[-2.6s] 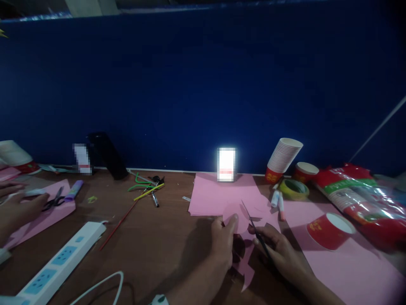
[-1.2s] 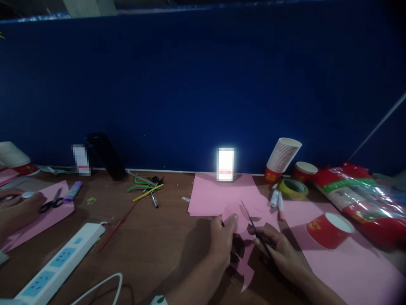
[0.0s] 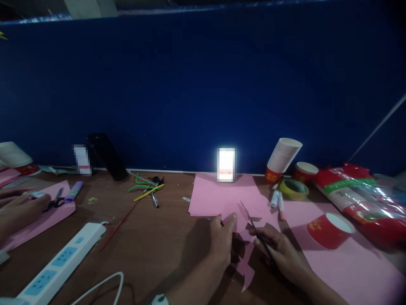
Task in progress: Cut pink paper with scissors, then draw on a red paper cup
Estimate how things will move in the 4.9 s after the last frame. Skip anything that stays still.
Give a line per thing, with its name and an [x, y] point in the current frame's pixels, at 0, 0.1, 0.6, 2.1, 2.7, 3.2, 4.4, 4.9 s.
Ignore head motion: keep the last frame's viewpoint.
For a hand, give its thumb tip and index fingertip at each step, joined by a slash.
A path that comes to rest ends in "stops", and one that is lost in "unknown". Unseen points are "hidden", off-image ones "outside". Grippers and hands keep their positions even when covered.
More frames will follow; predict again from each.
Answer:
left hand: [236, 213]/[236, 215] [235, 212]/[235, 215] [233, 212]/[233, 214] [229, 209]/[227, 211] [234, 212]/[233, 212] unknown
right hand: [253, 241]/[248, 233] [252, 240]/[248, 233] [253, 242]/[248, 234] [256, 233]/[250, 227] [254, 240]/[248, 230] stops

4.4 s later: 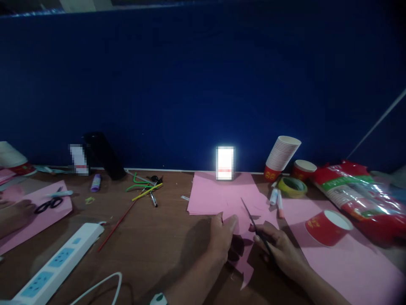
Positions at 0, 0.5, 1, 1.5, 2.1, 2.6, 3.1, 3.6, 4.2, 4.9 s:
black-handled scissors: [256, 229] [257, 229] [256, 229] [256, 229] [257, 229] [259, 227] [281, 213] [282, 210] stops
pink paper circle: [237, 219] [236, 217] [237, 219] [237, 219] [237, 218] [228, 209] [238, 213] [258, 205] [256, 199] [257, 195]
left hand: [237, 215]/[237, 215] [236, 213]/[236, 214] [238, 216]/[239, 219] [238, 216]/[239, 220] [238, 215]/[238, 218] [224, 210]/[226, 213] [237, 213]/[235, 214] [254, 205]/[249, 196] [261, 207]/[248, 190] [256, 199]/[255, 199]
right hand: [251, 236]/[247, 229] [253, 238]/[248, 227] [252, 238]/[248, 229] [252, 241]/[249, 230] [253, 235]/[249, 227] [255, 233]/[262, 231] [274, 216]/[282, 217] [276, 212]/[283, 215] [275, 211]/[282, 215] [272, 213]/[278, 206]

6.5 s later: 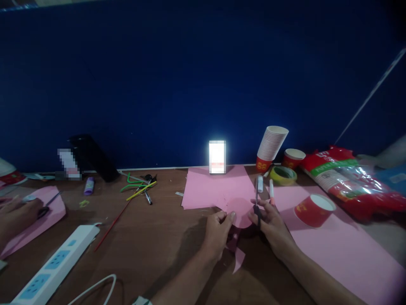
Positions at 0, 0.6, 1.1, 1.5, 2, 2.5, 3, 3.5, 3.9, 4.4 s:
black-handled scissors: [256, 207] [256, 208] [257, 208] [257, 208] [257, 208] [256, 208] [257, 208] [248, 216] [239, 224] [239, 224]
pink paper circle: [240, 213] [242, 214] [242, 213] [242, 213] [242, 214] [241, 214] [241, 213] [222, 199] [216, 195] [221, 197]
left hand: [235, 211]/[238, 218] [234, 208]/[233, 220] [235, 210]/[236, 219] [236, 211]/[235, 221] [237, 212]/[236, 221] [239, 214]/[237, 222] [238, 214]/[237, 223] [221, 201]/[219, 208] [214, 198]/[212, 205] [220, 201]/[219, 208]
right hand: [247, 215]/[251, 201] [247, 215]/[252, 202] [248, 213]/[252, 202] [248, 214]/[252, 202] [247, 214]/[252, 202] [247, 215]/[252, 202] [247, 215]/[252, 202] [242, 222]/[240, 213] [239, 235]/[233, 228] [239, 235]/[233, 229]

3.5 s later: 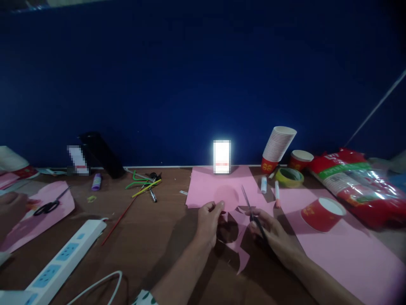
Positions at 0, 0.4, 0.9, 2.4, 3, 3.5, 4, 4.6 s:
black-handled scissors: [253, 217] [244, 225] [244, 225] [245, 225] [243, 229] [239, 277] [233, 282] [227, 289]
pink paper circle: [226, 199] [221, 195] [226, 197] [226, 198] [213, 194] [205, 194] stops
jagged pink paper scrap: [242, 232] [242, 232] [242, 232] [242, 232] [242, 232] [242, 232] [242, 232] [234, 222]
left hand: [226, 201]/[223, 208] [219, 198]/[217, 205] [225, 201]/[223, 208] [225, 201]/[224, 209] [210, 194]/[207, 200] [205, 196]/[203, 197] [198, 194]/[194, 187] [198, 193]/[198, 189]
right hand: [248, 223]/[245, 214] [244, 236]/[238, 229] [244, 236]/[238, 230] [243, 237]/[238, 229] [258, 241]/[247, 231] [264, 279]/[238, 265] unknown

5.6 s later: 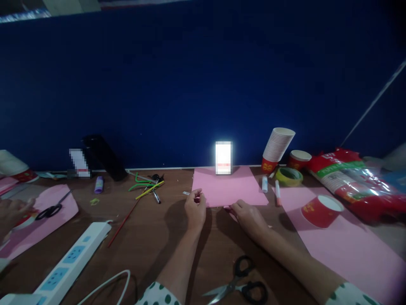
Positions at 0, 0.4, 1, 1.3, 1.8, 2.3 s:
jagged pink paper scrap: [240, 215] [239, 218] [242, 221] [248, 216] [254, 222] [270, 232]
left hand: [202, 194]/[202, 190] [203, 194]/[203, 190] [218, 201]/[222, 198] [234, 203]/[234, 195] [234, 208]/[234, 209] [238, 211]/[241, 209]
right hand: [231, 210]/[233, 212] [230, 200]/[232, 195] [242, 212]/[244, 214] [247, 217]/[247, 219] [250, 223]/[247, 215] [267, 212]/[260, 212]

